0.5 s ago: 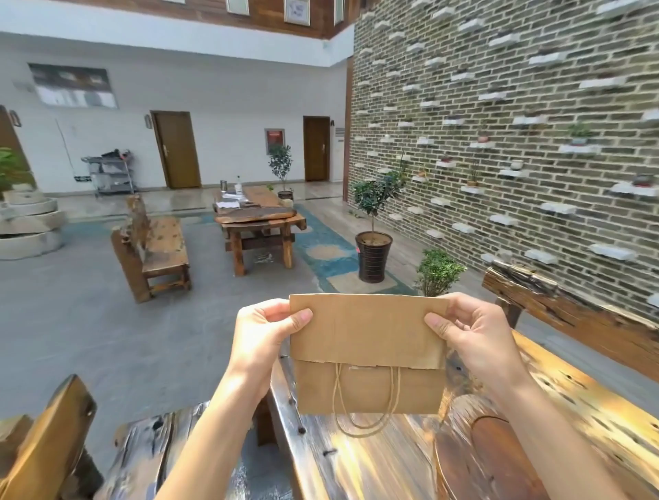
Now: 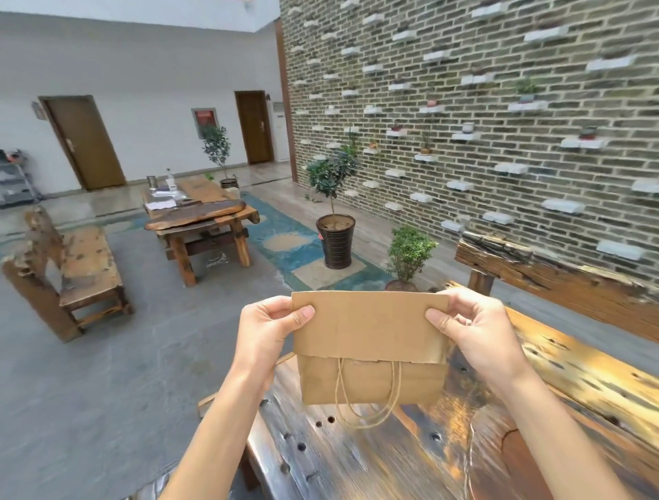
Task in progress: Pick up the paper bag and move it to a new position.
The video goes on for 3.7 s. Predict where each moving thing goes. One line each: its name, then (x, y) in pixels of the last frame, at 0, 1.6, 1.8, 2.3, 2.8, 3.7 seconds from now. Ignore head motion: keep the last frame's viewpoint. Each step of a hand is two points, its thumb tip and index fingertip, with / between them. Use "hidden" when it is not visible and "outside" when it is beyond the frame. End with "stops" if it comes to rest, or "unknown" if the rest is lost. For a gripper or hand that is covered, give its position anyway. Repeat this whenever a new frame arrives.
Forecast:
brown paper bag with handles: (371, 347) (361, 359) (359, 372) stops
left hand: (313, 311)/(313, 305) (345, 347)/(346, 345) (343, 357)/(343, 356) (345, 362)/(348, 358) (347, 363)/(350, 360) (348, 352)/(350, 352)
right hand: (427, 314)/(423, 305) (383, 377)/(383, 370) (379, 389)/(381, 385) (377, 391)/(382, 386) (375, 385)/(377, 386) (383, 383)/(387, 381)

